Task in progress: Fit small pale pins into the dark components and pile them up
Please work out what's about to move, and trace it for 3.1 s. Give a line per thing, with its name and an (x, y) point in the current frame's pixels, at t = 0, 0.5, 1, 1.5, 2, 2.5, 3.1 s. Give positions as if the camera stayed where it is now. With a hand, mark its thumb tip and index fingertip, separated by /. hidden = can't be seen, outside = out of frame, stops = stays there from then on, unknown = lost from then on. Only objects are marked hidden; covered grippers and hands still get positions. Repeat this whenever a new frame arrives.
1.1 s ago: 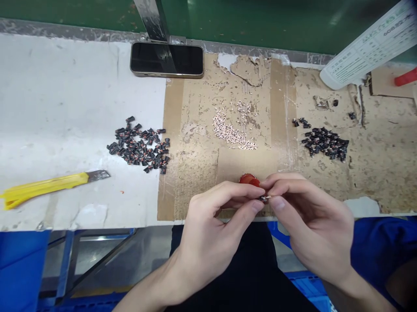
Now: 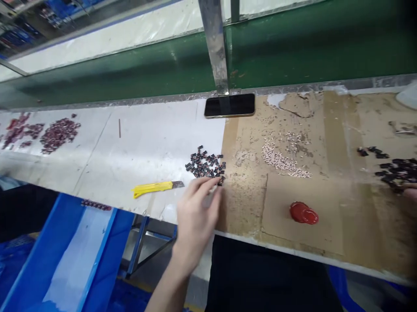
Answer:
small dark component: hidden hidden (212, 184) hidden hidden hidden (266, 204)
small pale pin: hidden hidden hidden (357, 217) hidden hidden (310, 221)
left hand: (221, 190)/(223, 181) (208, 191)/(209, 186) (211, 190)/(211, 183) (334, 218)/(346, 215) (324, 218)/(336, 225) (316, 232)/(330, 238) (264, 209)/(270, 200)

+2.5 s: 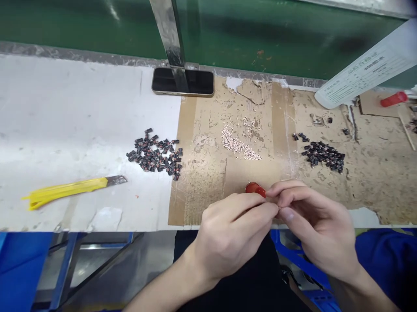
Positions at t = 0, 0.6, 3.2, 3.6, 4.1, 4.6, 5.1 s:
small dark component: hidden hidden (138, 156) (135, 156) (228, 169) hidden hidden
small pale pin: hidden hidden hidden hidden (266, 147) (274, 161) (291, 188)
left hand: (266, 207)/(276, 211) (223, 194)/(229, 184) (134, 160)/(145, 155) (138, 157)/(135, 151) (232, 172)/(236, 165) (271, 188)/(281, 186) (273, 194)/(289, 196)
right hand: (277, 205)/(279, 211) (268, 201)/(264, 198) (258, 151)/(252, 142) (248, 147)/(242, 151) (266, 152)/(267, 147) (275, 186)/(279, 174) (289, 185)/(289, 175)

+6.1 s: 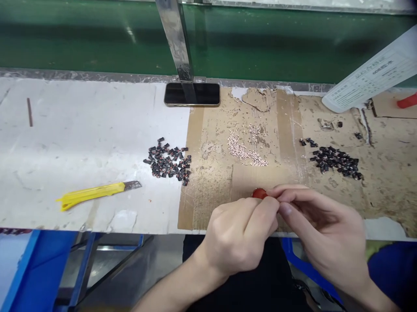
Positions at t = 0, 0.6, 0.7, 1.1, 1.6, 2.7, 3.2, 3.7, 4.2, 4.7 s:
small dark component: hidden (229, 198) (229, 197) (242, 204) (268, 212) (274, 216) (300, 198) (318, 184) (332, 175) hidden
small pale pin: hidden (271, 205) (270, 205) (276, 206) (278, 213) (278, 219) hidden hidden hidden hidden
left hand: (269, 208)/(276, 208) (234, 202)/(240, 194) (234, 202)/(241, 192) (250, 206)/(254, 202) (277, 216)/(266, 211) (300, 236)/(259, 224) (278, 233)/(256, 201) (170, 178)/(173, 173) (170, 182)/(172, 183) (199, 184)/(205, 174)
right hand: (278, 202)/(278, 207) (276, 206)/(275, 206) (275, 206)/(273, 205) (278, 208)/(277, 207) (276, 211)/(278, 214) (275, 219)/(276, 220) unknown

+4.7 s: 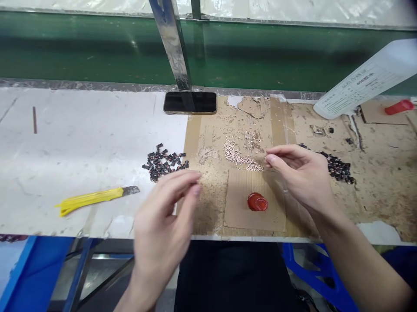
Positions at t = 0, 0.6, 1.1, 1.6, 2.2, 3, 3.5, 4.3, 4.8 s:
small dark component: hidden hidden hidden hidden (247, 211) (267, 223) (285, 203) (308, 177) (308, 177)
small pale pin: (265, 154) hidden hidden (270, 210) (268, 211) (264, 221) hidden hidden hidden
left hand: (194, 189)/(200, 179) (270, 192)/(279, 188) (269, 215)/(276, 219) (242, 217)/(250, 210) (238, 213)/(246, 207) (260, 224)/(257, 227) (243, 204)/(238, 186) (145, 168)/(147, 170) (153, 172)/(155, 167)
right hand: (266, 157)/(265, 155) (273, 189)/(279, 179) (270, 215)/(273, 218) (275, 214)/(272, 212) (272, 213)/(268, 212) (265, 224)/(267, 226) unknown

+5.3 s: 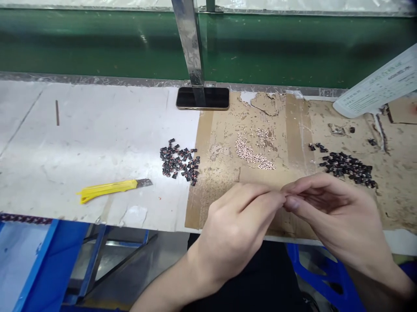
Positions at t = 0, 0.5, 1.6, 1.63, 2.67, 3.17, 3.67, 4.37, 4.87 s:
left hand: (279, 203)/(293, 204) (280, 215)/(291, 221) (265, 212)/(274, 208) (267, 212)/(276, 209) (275, 219)/(282, 221) (247, 204)/(246, 184) (176, 177)/(178, 177) (183, 184)/(187, 176) (282, 196)/(291, 192)
right hand: (278, 203)/(287, 194) (280, 212)/(282, 218) (290, 214)/(288, 216) (289, 215)/(288, 218) (278, 220)/(284, 224) unknown

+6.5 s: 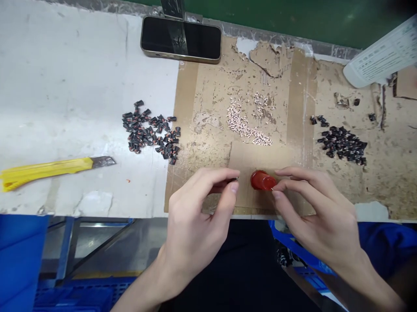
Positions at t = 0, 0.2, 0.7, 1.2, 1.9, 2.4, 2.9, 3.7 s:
small dark component: (233, 179) (253, 187) (285, 206) (284, 210) (295, 207) hidden hidden hidden
small pale pin: (272, 190) (285, 194) (292, 207) (286, 210) (300, 209) hidden hidden hidden
left hand: (230, 187)/(239, 177) (248, 190)/(261, 186) (289, 203)/(287, 193) (297, 216)/(283, 196) (311, 222)/(277, 200) (206, 164)/(204, 153) (175, 163)/(179, 161) (201, 168)/(201, 165)
right hand: (278, 192)/(277, 190) (287, 196)/(288, 198) (292, 207)/(297, 213) (288, 211)/(289, 215) (297, 214)/(300, 207) unknown

